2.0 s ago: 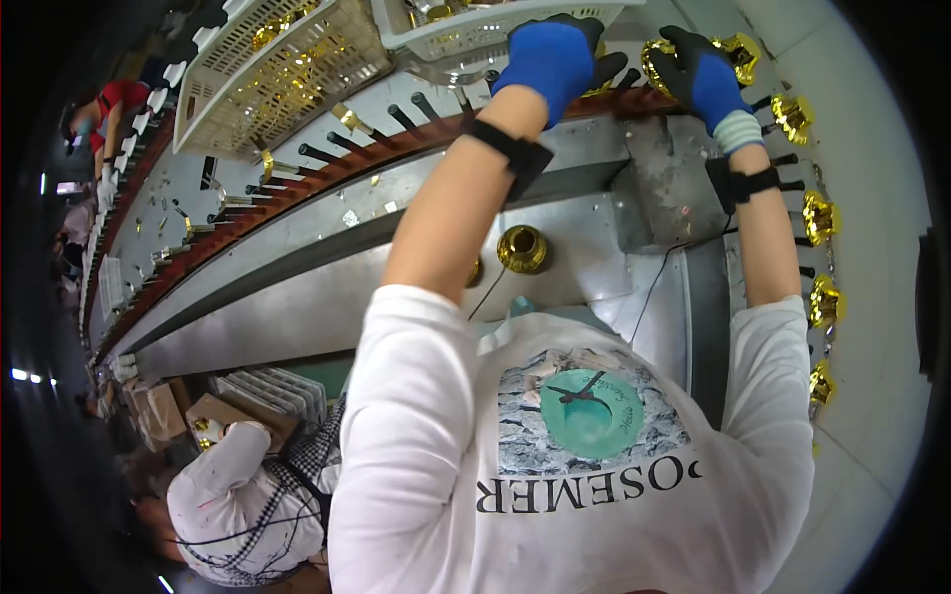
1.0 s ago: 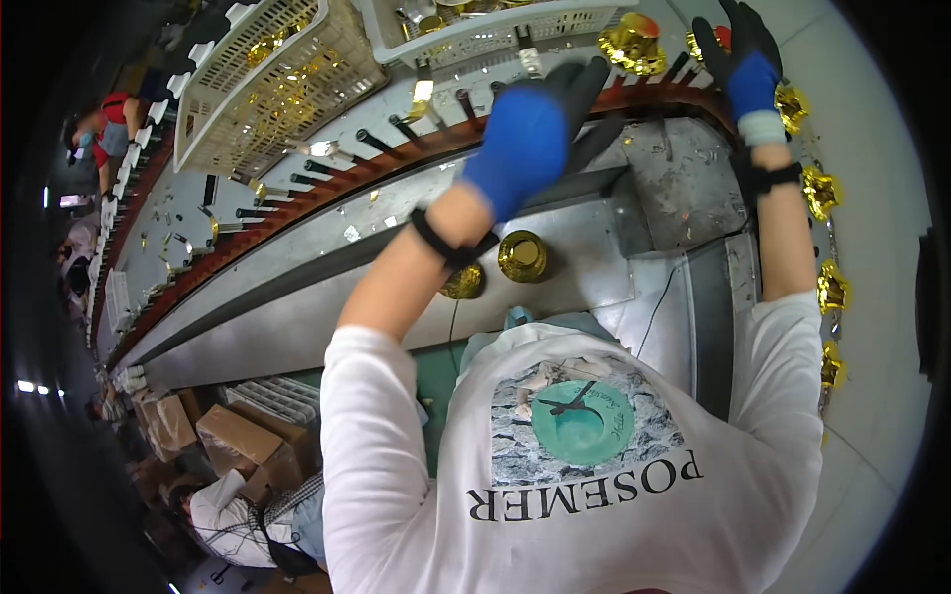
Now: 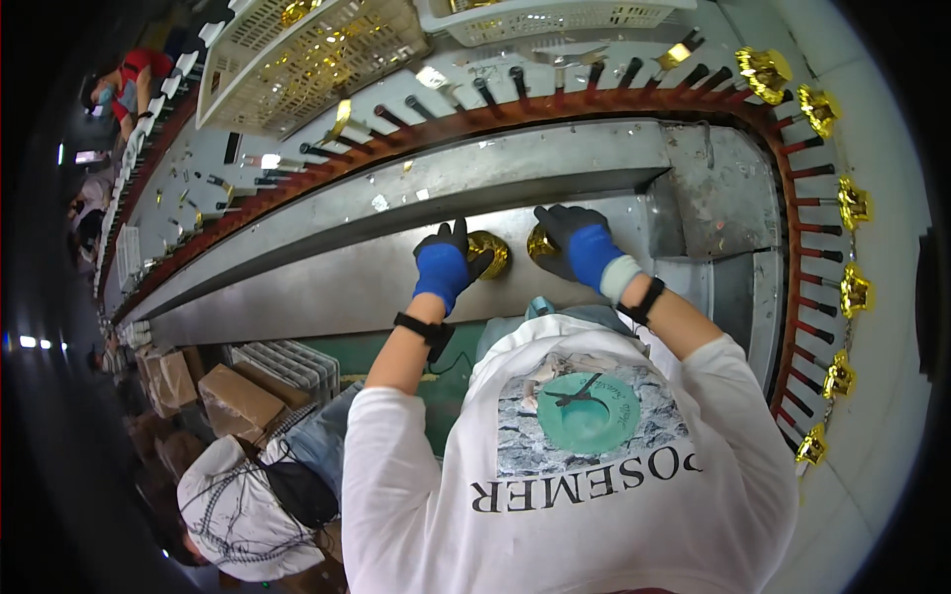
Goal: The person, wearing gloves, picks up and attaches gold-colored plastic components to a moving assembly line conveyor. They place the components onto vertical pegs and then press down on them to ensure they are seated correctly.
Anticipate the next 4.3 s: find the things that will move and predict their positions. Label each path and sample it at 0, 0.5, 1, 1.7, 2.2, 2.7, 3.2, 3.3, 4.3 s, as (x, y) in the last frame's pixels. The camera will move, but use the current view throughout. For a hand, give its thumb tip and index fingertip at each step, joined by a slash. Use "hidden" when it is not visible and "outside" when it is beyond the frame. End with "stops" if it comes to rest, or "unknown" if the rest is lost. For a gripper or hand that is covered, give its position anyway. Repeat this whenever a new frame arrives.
gold plastic bowl: (764, 73) (740, 56) (680, 97) (481, 257) (488, 259) (488, 259) hidden hidden hidden
gold plastic bowl: (817, 108) (769, 62) (726, 78) (541, 244) (565, 238) (565, 238) hidden hidden hidden
gold plastic bowl: (853, 202) (853, 202) (853, 202) (853, 202) (853, 202) (627, 45) (461, 249) (456, 257) (457, 260)
gold plastic bowl: (856, 290) (856, 290) (856, 290) (856, 290) (856, 290) (703, 55) (569, 236) (555, 240) (532, 245)
stack of gold bowls: (487, 255) (487, 255) (487, 255) (487, 255) (487, 255) (487, 255) (487, 255) (487, 255) (455, 264)
stack of gold bowls: (544, 244) (544, 244) (544, 244) (544, 244) (544, 244) (544, 244) (544, 244) (544, 244) (512, 252)
left hand: (486, 247)/(463, 221) (758, 75)/(747, 37) (666, 120)/(674, 81) (482, 256)/(463, 227) (684, 100)/(677, 50) (650, 48)/(614, 13) (468, 244)/(449, 210) (460, 254)/(442, 221) (445, 278)/(417, 246)
right hand: (544, 248)/(543, 209) (762, 49)/(773, 30) (719, 67)/(727, 45) (538, 250)/(538, 214) (753, 36)/(773, 18) (696, 43)/(702, 11) (565, 245)/(560, 200) (548, 246)/(544, 203) (481, 261)/(500, 220)

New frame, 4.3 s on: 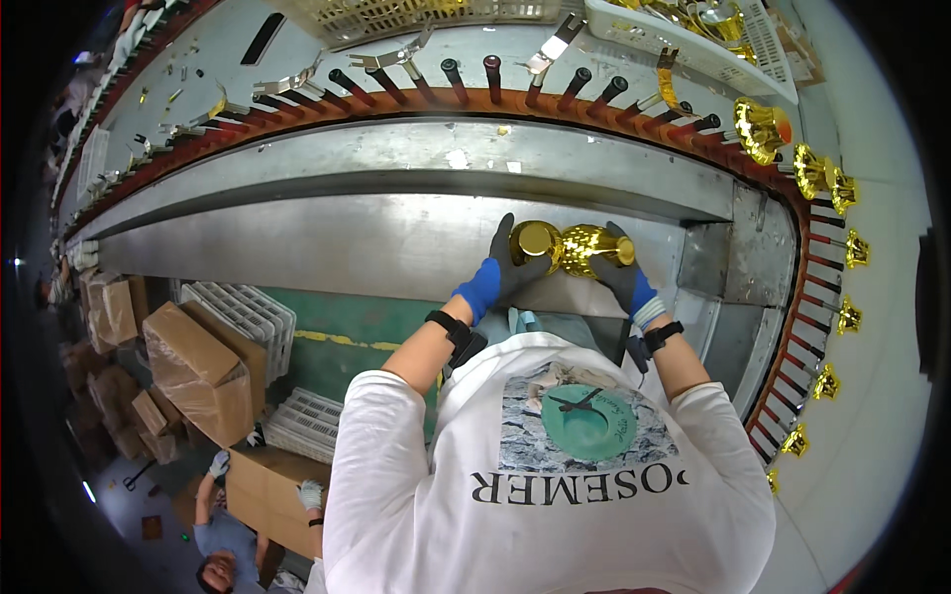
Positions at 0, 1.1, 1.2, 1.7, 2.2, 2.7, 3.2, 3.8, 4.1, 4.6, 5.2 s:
stack of gold bowls: (536, 245) (342, 220) stops
stack of gold bowls: (591, 249) (400, 200) stops
gold plastic bowl: (761, 129) (761, 129) (761, 129) (612, 143) (595, 227) (645, 250) hidden hidden hidden hidden hidden
gold plastic bowl: (810, 171) (810, 171) (810, 171) (755, 159) (647, 245) (685, 270) hidden hidden hidden hidden hidden
gold plastic bowl: (842, 190) (842, 190) (842, 190) (842, 190) (842, 190) (689, 97) (598, 235) (677, 265) (677, 265) hidden hidden
gold plastic bowl: (856, 249) (856, 249) (856, 249) (856, 249) (856, 249) (760, 142) (657, 252) (713, 286) (713, 286) hidden hidden
gold plastic bowl: hidden (865, 211) (865, 211) (865, 211) (865, 211) (865, 211) (865, 211) (865, 211) (749, 144) (585, 232) (645, 262)
gold plastic bowl: hidden hidden hidden (909, 276) (909, 276) (909, 276) (909, 276) (909, 276) (859, 235) (648, 252) (687, 280)
gold plastic bowl: hidden hidden hidden hidden (879, 239) (879, 239) (879, 239) (879, 239) (879, 239) (879, 239) (786, 155)
gold plastic bowl: hidden hidden hidden hidden hidden (910, 326) (910, 326) (910, 326) (910, 326) (910, 326) (845, 203)
left hand: (543, 261)/(506, 213) (404, 269)/(396, 268) (469, 246)/(462, 218) (637, 167)/(645, 108) (597, 236)/(581, 200) (706, 103)/(696, 59) (598, 239)/(592, 207) (784, 148)/(790, 103) (730, 152)/(736, 118) (589, 229)/(581, 193) (781, 143)/(779, 101)
right hand: (589, 255)/(607, 218) (538, 187)/(555, 135) (655, 124)/(677, 76) (716, 163)/(728, 134) (637, 246)/(642, 225) (755, 126)/(767, 102) (643, 252)/(648, 231) (807, 149)/(827, 131) (779, 161)/(796, 138) (633, 250)/(639, 222) (800, 140)/(812, 125)

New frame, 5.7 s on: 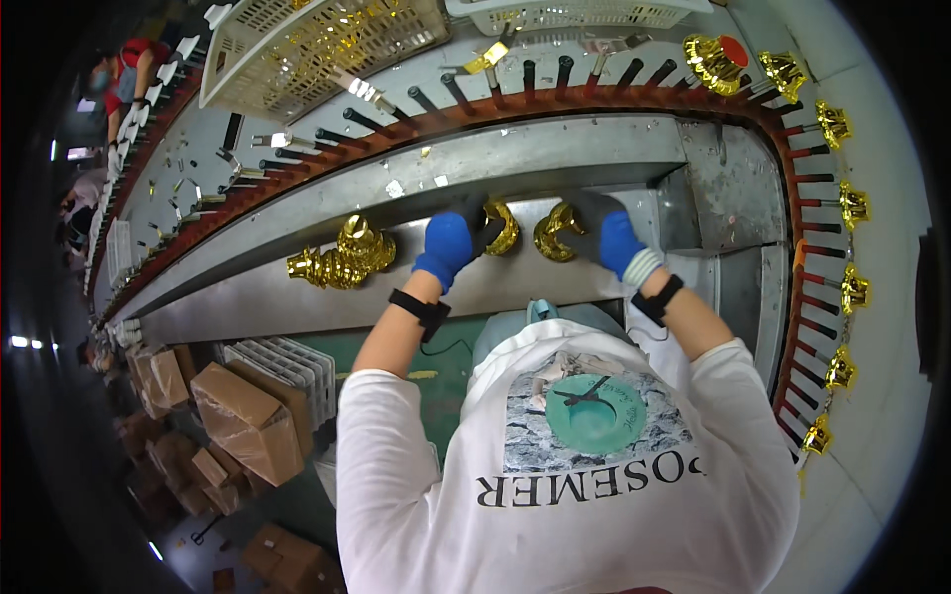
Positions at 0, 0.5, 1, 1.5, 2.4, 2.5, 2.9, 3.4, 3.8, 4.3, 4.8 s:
gold plastic bowl: (716, 62) (716, 62) (594, 90) (507, 226) (498, 229) hidden hidden hidden hidden hidden hidden
gold plastic bowl: (782, 74) (782, 74) (683, 86) (557, 229) (560, 230) (560, 230) hidden hidden hidden hidden hidden
gold plastic bowl: (834, 123) (834, 123) (834, 123) (834, 123) (538, 167) (474, 209) (478, 283) (468, 289) (478, 249) (490, 241) hidden
gold plastic bowl: (853, 205) (853, 205) (853, 205) (853, 205) (666, 173) (615, 214) (544, 287) (533, 293) (544, 258) (565, 246) hidden
gold plastic bowl: hidden hidden (759, 70) (759, 70) (759, 70) (759, 70) (759, 70) (759, 70) (759, 70) (544, 54) (489, 211)
gold plastic bowl: hidden hidden hidden (818, 100) (818, 100) (818, 100) (818, 100) (818, 100) (818, 100) (628, 45) (581, 215)
left hand: (504, 219)/(490, 193) (599, 138)/(590, 91) (585, 101)/(568, 60) (504, 218)/(485, 180) (535, 172)/(516, 138) (493, 204)/(476, 177) (493, 250)/(483, 244) (482, 256)/(468, 242) (485, 226)/(469, 208) (570, 54)/(546, 4) (498, 214)/(482, 185)
right hand: (560, 228)/(562, 191) (691, 71)/(715, 44) (671, 98)/(675, 60) (554, 225)/(553, 191) (666, 181)/(678, 134) (619, 214)/(626, 166) (547, 278)/(546, 243) (531, 271)/(530, 237) (558, 240)/(565, 197) (624, 40)/(640, 1) (578, 220)/(583, 181)

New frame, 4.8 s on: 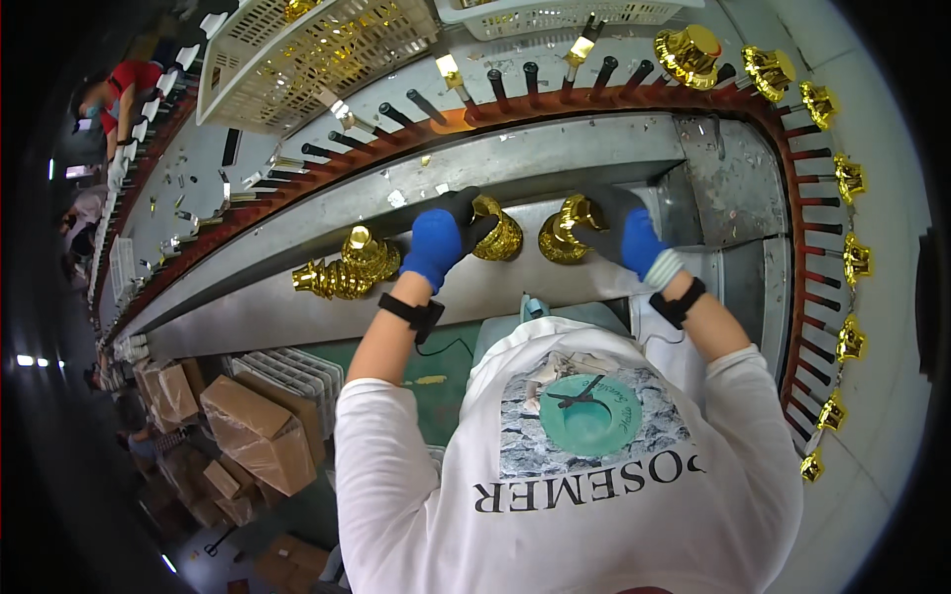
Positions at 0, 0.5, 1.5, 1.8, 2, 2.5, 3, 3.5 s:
gold plastic bowl: (688, 56) (688, 56) (314, 5) outside outside hidden hidden hidden
gold plastic bowl: (768, 71) (768, 71) (563, 232) (572, 234) (572, 232) (550, 245) (543, 247) (535, 236)
gold plastic bowl: (817, 104) (817, 104) (817, 104) (817, 104) (663, 53) (456, 218) (458, 254) (412, 248)
stack of gold bowls: (498, 238) (498, 238) (498, 238) (498, 238) (498, 238) (498, 238) (479, 248) (454, 246)
left hand: (495, 221)/(478, 192) (564, 152)/(550, 98) outside (570, 1)/outside (664, 42)/outside (477, 183)/(464, 160) (473, 243)/(445, 211) (448, 244)/(436, 221)
right hand: (574, 224)/(578, 185) (673, 92)/(700, 55) (564, 229)/(569, 197) (568, 226)/(577, 195) (566, 223)/(576, 194) (554, 234)/(562, 197) (539, 244)/(558, 196) (518, 259)/(527, 223)

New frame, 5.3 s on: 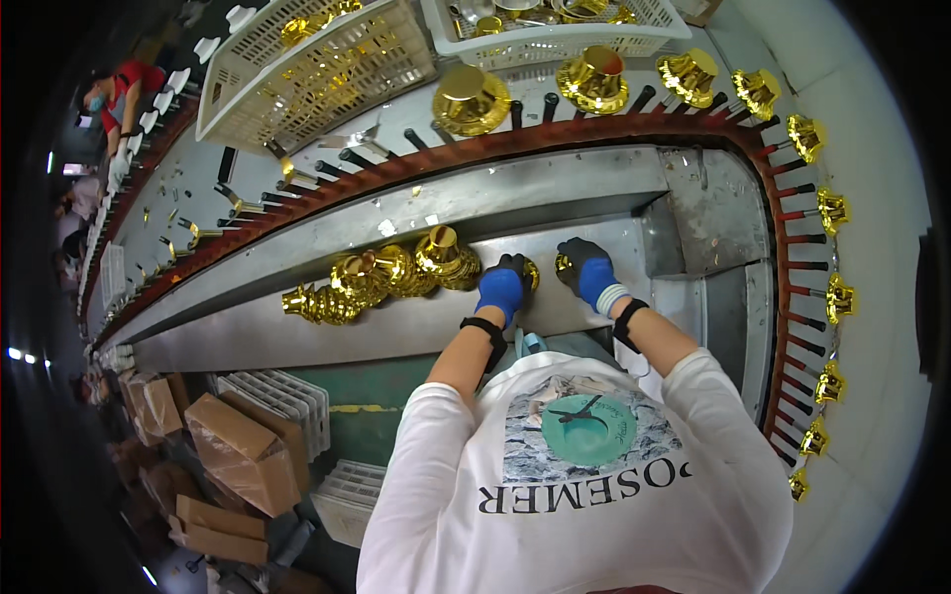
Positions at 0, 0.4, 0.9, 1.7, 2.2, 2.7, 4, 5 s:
gold plastic bowl: (569, 266) (586, 281) hidden hidden hidden hidden hidden hidden
gold plastic bowl: (471, 101) (471, 101) (519, 274) (529, 285) hidden hidden hidden hidden
gold plastic bowl: (594, 80) (594, 80) (574, 252) (584, 278) hidden hidden hidden hidden
gold plastic bowl: (688, 77) (688, 77) (688, 77) (481, 137) (534, 278) (542, 286) hidden hidden
gold plastic bowl: (756, 94) (756, 94) (756, 94) (560, 121) (583, 272) (595, 280) hidden hidden
gold plastic bowl: hidden hidden hidden (776, 143) (776, 143) (776, 143) (597, 113) (545, 284)
gold plastic bowl: hidden hidden hidden hidden (805, 171) (805, 171) (679, 107) (610, 277)
left hand: (531, 272)/(522, 259) (434, 107)/(387, 66) (525, 280)/(513, 246) (478, 105)/(444, 66) (534, 276)/(524, 253) (568, 97)/(537, 52) (580, 90)/(551, 54) (597, 205)/(585, 148)
right hand: (561, 266)/(560, 244) (516, 101)/(523, 53) (570, 248)/(568, 219) (544, 106)/(548, 64) (582, 270)/(581, 250) (617, 85)/(627, 50) (652, 80)/(662, 51) (673, 150)/(694, 116)

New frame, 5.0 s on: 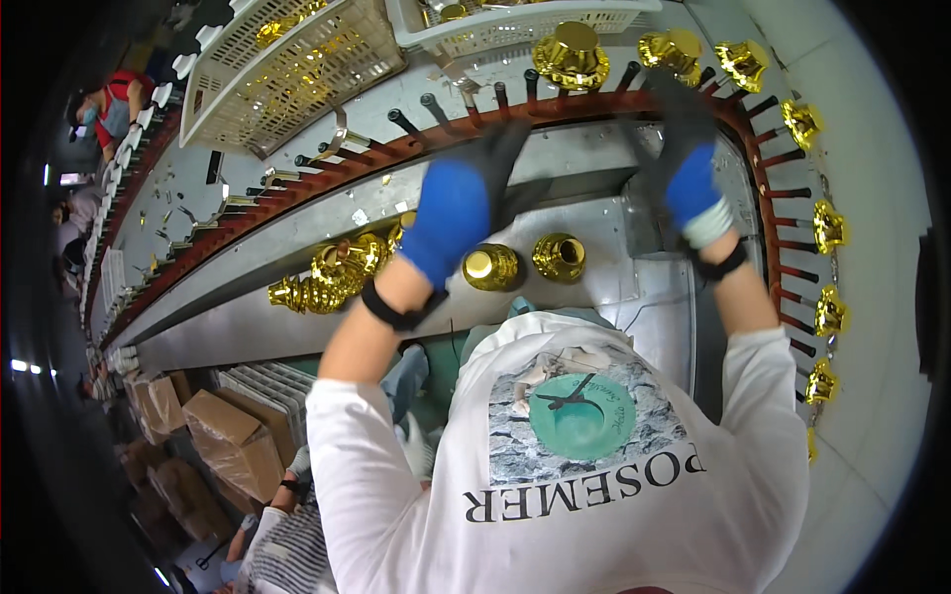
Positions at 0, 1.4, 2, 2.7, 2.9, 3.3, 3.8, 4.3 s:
gold plastic bowl: (741, 64) (601, 55) (476, 250) (478, 262) (478, 262) (478, 262) hidden hidden
gold plastic bowl: (801, 123) (680, 69) (583, 239) (562, 258) (562, 258) (562, 258) hidden hidden
gold plastic bowl: hidden (772, 92) (772, 92) (772, 92) (614, 64) (518, 154) (474, 261) (465, 267)
gold plastic bowl: hidden (813, 166) (813, 166) (813, 166) (684, 75) (622, 204) (552, 253) (554, 260)
stack of gold bowls: (490, 267) (490, 267) (490, 267) (490, 267) (490, 267) (490, 267) (479, 265) (469, 271)
left hand: (542, 181)/(523, 122) (603, 60)/(584, 28) (488, 253)/(475, 227) (662, 89)/(651, 39) (642, 59)/(608, 30) (509, 165)/(483, 120) (479, 266)/(448, 232) (441, 263)/(458, 262)
right hand: (623, 116)/(642, 76) (650, 33)/(666, 9) (587, 235)/(584, 202) (721, 34)/(743, 14) (671, 48)/(690, 26) (625, 208)/(632, 155) (545, 271)/(556, 220) (544, 280)/(555, 228)

